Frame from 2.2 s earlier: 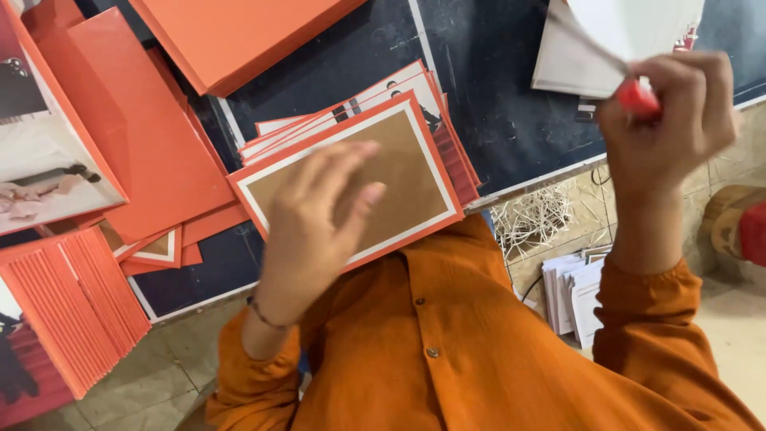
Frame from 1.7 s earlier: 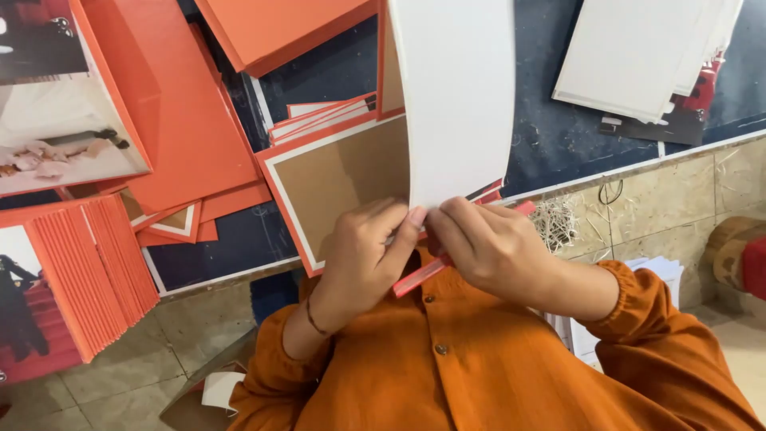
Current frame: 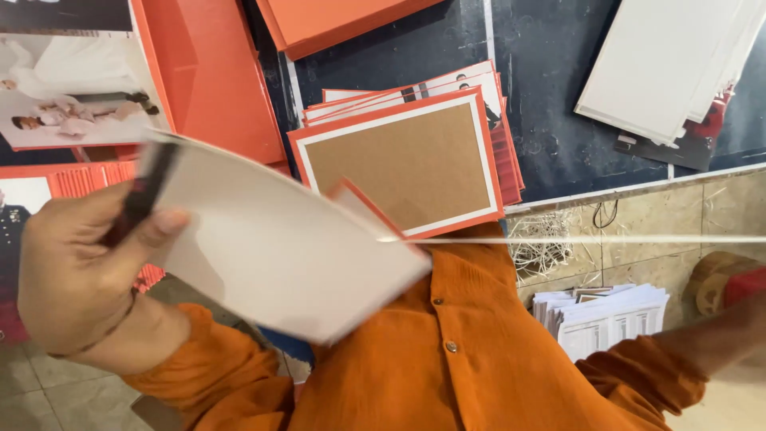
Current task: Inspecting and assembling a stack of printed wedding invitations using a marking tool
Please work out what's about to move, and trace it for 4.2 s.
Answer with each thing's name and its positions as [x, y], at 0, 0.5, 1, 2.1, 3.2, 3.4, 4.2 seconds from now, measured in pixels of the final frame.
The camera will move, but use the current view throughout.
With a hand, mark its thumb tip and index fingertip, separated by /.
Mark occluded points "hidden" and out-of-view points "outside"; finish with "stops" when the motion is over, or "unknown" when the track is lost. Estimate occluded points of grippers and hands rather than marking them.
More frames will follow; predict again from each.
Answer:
red marking tool: hidden hidden [704, 142] [503, 171] [487, 158] [486, 158] [496, 152]
orange-edged cardboard backing: [397, 168] [397, 168] [397, 168] [397, 168] [390, 106] [385, 109] [364, 119]
folded wedding photo invitation: [275, 239] [171, 260] [189, 147] [392, 180] [388, 165] [390, 167] [397, 167]
left hand: [179, 224]/[168, 189] [107, 329]/[76, 264] [207, 110]/[324, 81] [311, 193]/[299, 211] [309, 184]/[302, 200] [315, 183]/[305, 195] [305, 162]/[300, 185]

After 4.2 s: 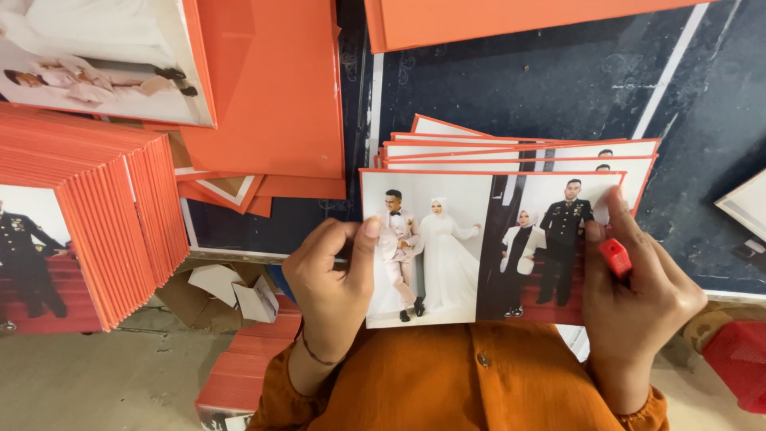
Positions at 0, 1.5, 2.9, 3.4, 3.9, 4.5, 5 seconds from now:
red marking tool: [615, 257] [631, 268] [539, 258] [551, 239] [547, 237] [541, 237] [635, 137]
orange-edged cardboard backing: [488, 247] [645, 336] outside [500, 284] [474, 262] [512, 264] outside
folded wedding photo invitation: [488, 249] [482, 229] [502, 257] [517, 249] [508, 224] [500, 224] [495, 238]
left hand: [377, 221]/[364, 245] [375, 206]/[360, 232] [389, 220]/[368, 253] [441, 234]/[405, 262] [387, 192]/[364, 227] [386, 188]/[366, 221] [396, 192]/[366, 232]
right hand: [603, 228]/[621, 196] [582, 292]/[597, 289] [525, 250]/[546, 213] [550, 240]/[559, 195] [538, 233]/[556, 190] [565, 243]/[565, 205] [656, 151]/[658, 124]

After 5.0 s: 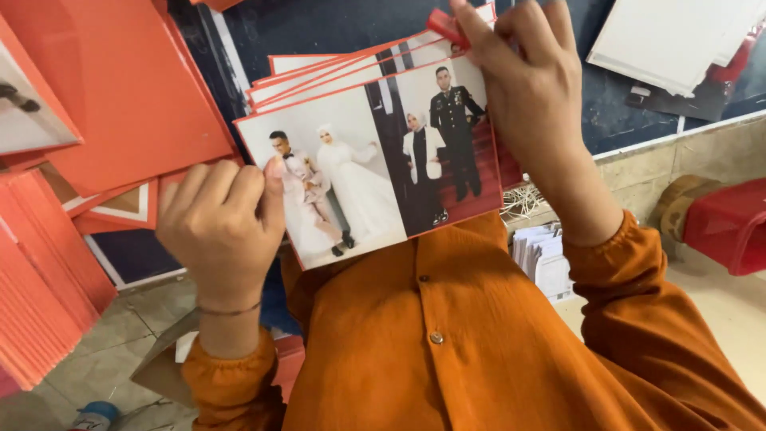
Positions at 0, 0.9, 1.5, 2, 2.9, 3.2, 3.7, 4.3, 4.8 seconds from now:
red marking tool: [449, 26] [468, 118] [481, 181] [618, 133] [382, 158] [504, 172] [509, 141] [506, 166] [506, 32]
orange-edged cardboard backing: [373, 159] [372, 173] [370, 187] hidden hidden hidden hidden hidden hidden
folded wedding photo invitation: [373, 162] [390, 143] [375, 161] [388, 167] [397, 129] [389, 132] [395, 144] [381, 148] [378, 151]
left hand: [267, 153]/[252, 199] [323, 273]/[257, 249] [373, 254]/[283, 190] [298, 266]/[254, 265] [318, 252]/[305, 252] [309, 253]/[280, 243] [360, 172]/[341, 175] outside outside
right hand: [474, 33]/[455, 5] [260, 138]/[198, 123] [453, 210]/[489, 143] [616, 171]/[634, 113] [402, 200]/[389, 150] [520, 195]/[512, 165] [509, 171]/[487, 138] [472, 177]/[473, 166] outside

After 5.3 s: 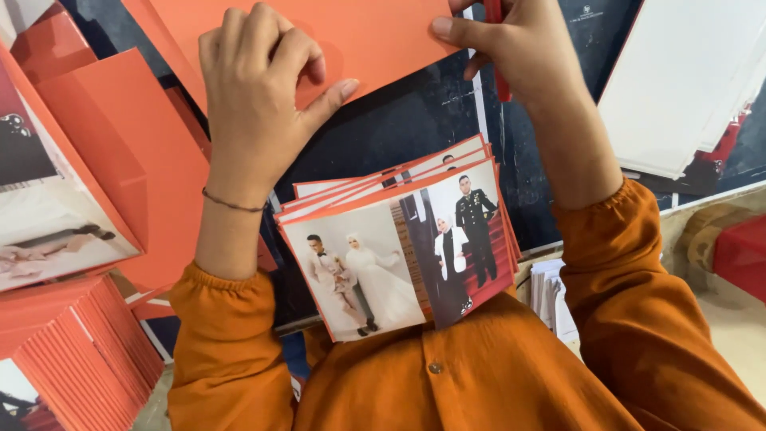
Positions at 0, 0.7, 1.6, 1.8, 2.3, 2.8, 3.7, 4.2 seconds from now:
red marking tool: [498, 48] hidden [491, 32] [525, 44] [616, 76] [695, 146] [602, 178] [570, 258]
plain orange board: [329, 42] [340, 50] [340, 57] [345, 61] [292, 88] outside [106, 279] [106, 279]
folded wedding photo invitation: hidden hidden hidden hidden hidden [667, 103] [654, 127] [639, 166]
left hand: [364, 74]/[310, 81] [369, 77]/[316, 79] [370, 79]/[308, 85] [369, 79]/[313, 88] [283, 115]/[300, 87] [176, 137]/[121, 95] [363, 311]/[331, 247] [442, 332]/[442, 294]
right hand: [438, 26]/[454, 10] [445, 8]/[451, 13] [455, 21]/[458, 18] [437, 25]/[444, 18] [586, 69]/[573, 61] [663, 130]/[653, 127] [609, 164]/[609, 160] [577, 235]/[583, 222]

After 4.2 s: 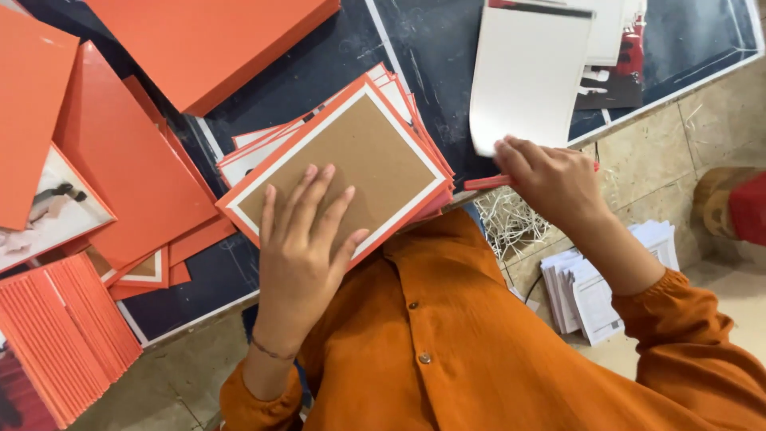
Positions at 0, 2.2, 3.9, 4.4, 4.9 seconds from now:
red marking tool: [503, 181] [634, 198] [618, 111] [471, 182] [427, 172]
orange-edged cardboard backing: [337, 180] [342, 187] [342, 187] [342, 187] [338, 202]
folded wedding photo invitation: [529, 78] [23, 327] [493, 209] [340, 207] [332, 200]
left hand: [365, 233]/[352, 189] [57, 203]/[85, 145] [291, 232]/[320, 202] [288, 269]/[270, 271] [277, 279]/[263, 288]
right hand: [502, 158]/[503, 144] [625, 224]/[634, 210] [580, 99]/[556, 106] [435, 175]/[441, 125] [407, 155]/[403, 123]

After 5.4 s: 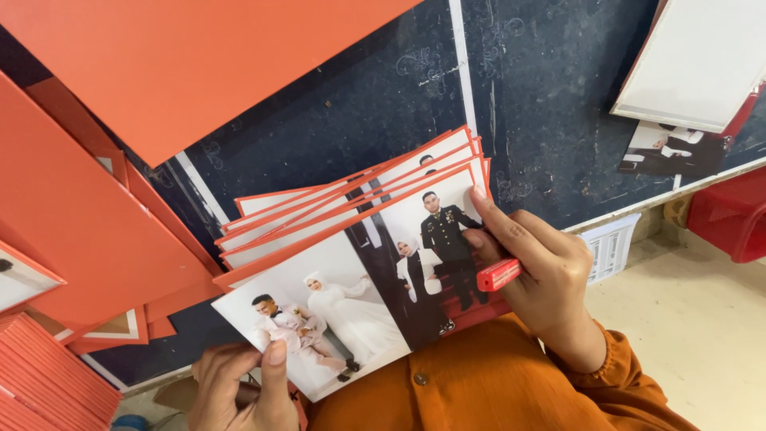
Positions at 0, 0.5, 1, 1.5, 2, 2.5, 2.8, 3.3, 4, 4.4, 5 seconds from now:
red marking tool: [500, 274] [499, 270] [518, 244] [515, 245] [516, 244] [500, 260] [503, 259] [503, 236] [550, 230] [538, 234] [505, 280]
orange-edged cardboard backing: [361, 266] [365, 273] [393, 273] [393, 274] [391, 273] [379, 274] [380, 276] [379, 264] [360, 253] [360, 255] [378, 261]
folded wedding photo invitation: [363, 281] [366, 283] [384, 286] [384, 290] [382, 288] [375, 286] [377, 288] [372, 287] [368, 275] [371, 274] [379, 294]
left hand: [282, 343]/[269, 363] [287, 340]/[274, 357] [284, 331]/[274, 355] [274, 331]/[269, 354] [277, 326]/[270, 354] [284, 325]/[277, 350] [286, 325]/[276, 351] [273, 330]/[263, 363] [271, 314]/[264, 346] [273, 314]/[264, 349] [272, 331]/[253, 361]
right hand: [469, 232]/[475, 195] [472, 232]/[476, 195] [482, 215]/[486, 183] [481, 215]/[485, 186] [480, 214]/[487, 183] [476, 227]/[475, 193] [478, 228]/[477, 192] [480, 229]/[484, 185] [500, 277]/[512, 269] [495, 277]/[511, 269] [503, 264]/[475, 260]

